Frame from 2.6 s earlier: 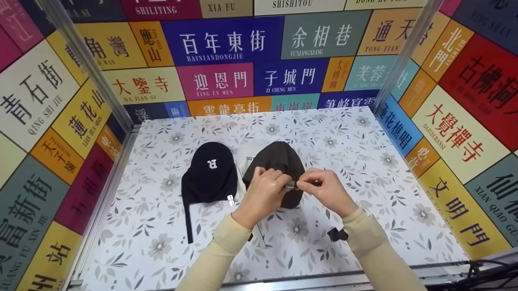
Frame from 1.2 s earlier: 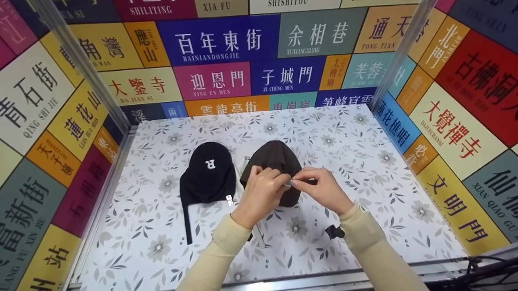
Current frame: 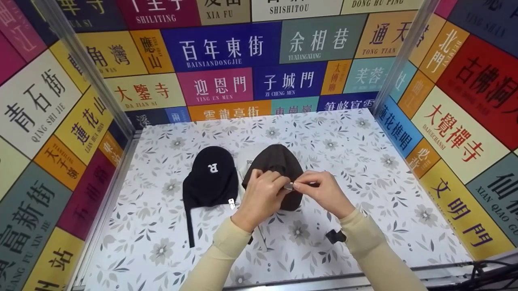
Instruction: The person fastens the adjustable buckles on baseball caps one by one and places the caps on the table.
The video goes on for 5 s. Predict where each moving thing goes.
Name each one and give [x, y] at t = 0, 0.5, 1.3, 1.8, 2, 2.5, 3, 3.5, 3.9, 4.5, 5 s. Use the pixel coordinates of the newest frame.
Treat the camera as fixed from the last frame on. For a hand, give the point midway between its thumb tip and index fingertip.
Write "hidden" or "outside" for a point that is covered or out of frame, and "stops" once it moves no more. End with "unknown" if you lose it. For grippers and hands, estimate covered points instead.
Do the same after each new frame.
dark brown baseball cap: [278, 167] [277, 167] [275, 167] [274, 167] [275, 168] [272, 174] [270, 181] [275, 181] [286, 160] [316, 136] [318, 149]
left hand: [293, 182] [296, 183] [289, 182] [289, 182] [288, 182] [288, 190] [288, 197] [286, 193] [284, 194] stops
right hand: [298, 181] [298, 182] [297, 183] [299, 182] [303, 174] [296, 142] [282, 163] [289, 163] [304, 138] [334, 120] [333, 139]

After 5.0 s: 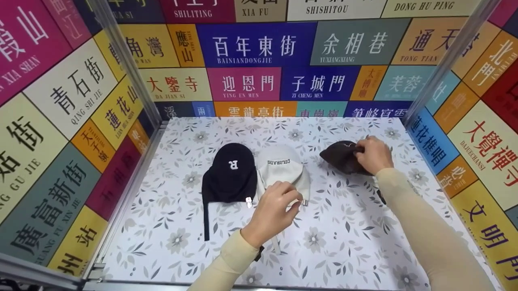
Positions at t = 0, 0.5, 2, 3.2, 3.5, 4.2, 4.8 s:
white Colorado baseball cap: [282, 171] [282, 171] [282, 171] [270, 169] [265, 167] [261, 166] [270, 171]
left hand: [303, 197] [299, 198] [291, 198] [284, 197] [281, 197] [282, 193] [285, 191]
right hand: [360, 147] [353, 167] [306, 144] [285, 184] [286, 173] [290, 146] [296, 143]

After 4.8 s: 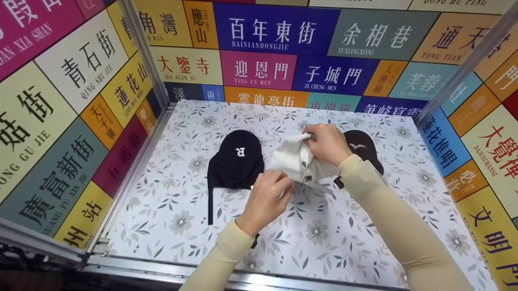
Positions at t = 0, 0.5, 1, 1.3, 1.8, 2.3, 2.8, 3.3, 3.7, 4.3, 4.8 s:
white Colorado baseball cap: [298, 161] [308, 173] [310, 176] [313, 176] [312, 171] [312, 172] [314, 175] [312, 172] [310, 170] [305, 178] [308, 177]
left hand: [295, 182] [304, 192] [297, 182] [298, 183] [303, 185] [308, 190] [308, 191] [305, 188] [308, 189] [332, 192] [333, 211]
right hand: [309, 134] [312, 148] [313, 149] [313, 147] [324, 153] [313, 189] [313, 194] [314, 187] [320, 178] [328, 178] [332, 179]

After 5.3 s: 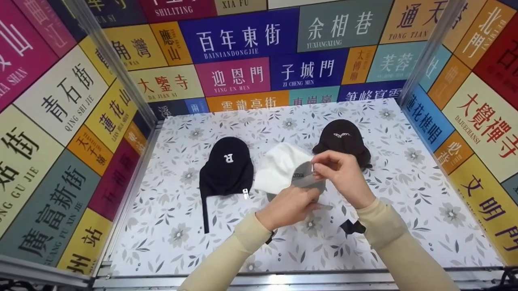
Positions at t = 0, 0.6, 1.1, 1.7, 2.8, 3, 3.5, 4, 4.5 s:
left hand: [322, 201] [307, 172] [308, 172] [308, 173] [306, 178] [306, 181] stops
right hand: [317, 160] [324, 159] [319, 163] [319, 165] [311, 170] [311, 171] [308, 175] [309, 173] [313, 172]

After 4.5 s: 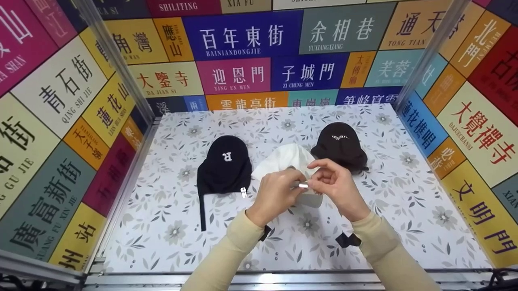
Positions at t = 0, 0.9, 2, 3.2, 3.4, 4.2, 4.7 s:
right hand: [314, 171] [310, 174] [312, 174] [313, 182] stops

